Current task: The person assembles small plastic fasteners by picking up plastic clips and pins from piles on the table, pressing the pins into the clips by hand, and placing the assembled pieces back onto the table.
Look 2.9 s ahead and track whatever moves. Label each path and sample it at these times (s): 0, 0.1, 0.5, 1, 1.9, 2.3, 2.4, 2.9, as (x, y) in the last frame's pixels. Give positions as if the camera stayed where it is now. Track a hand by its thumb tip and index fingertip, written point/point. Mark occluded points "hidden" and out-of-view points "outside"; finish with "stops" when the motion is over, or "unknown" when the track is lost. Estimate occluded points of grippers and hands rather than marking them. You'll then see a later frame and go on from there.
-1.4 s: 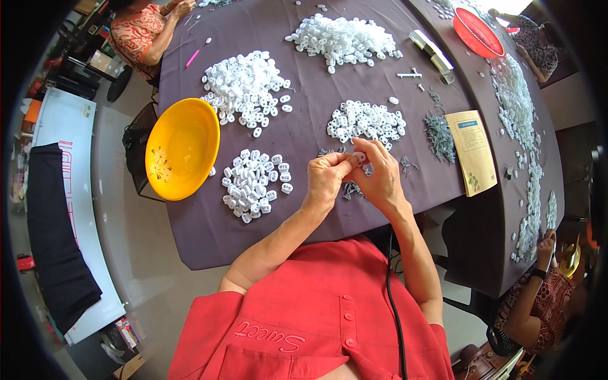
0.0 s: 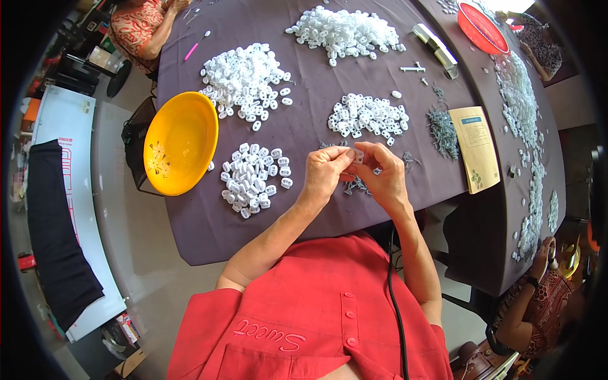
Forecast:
small white oval plastic clip: (357, 155) (357, 153) (356, 152) (349, 149) (338, 150) (335, 153) (337, 156) (337, 159)
left hand: (350, 150)/(358, 153) (351, 149)/(357, 152) (349, 147)/(355, 151) (343, 145)/(348, 148) (332, 147)/(337, 150) (330, 152)/(335, 154) (331, 154)/(336, 157) (332, 159)/(335, 159)
right hand: (357, 166)/(357, 147) (356, 164)/(357, 146) (357, 162)/(358, 142) (360, 160)/(359, 146) (380, 152)/(379, 147) (446, 98)/(446, 96) (452, 89)/(454, 86) (452, 74)/(454, 74)

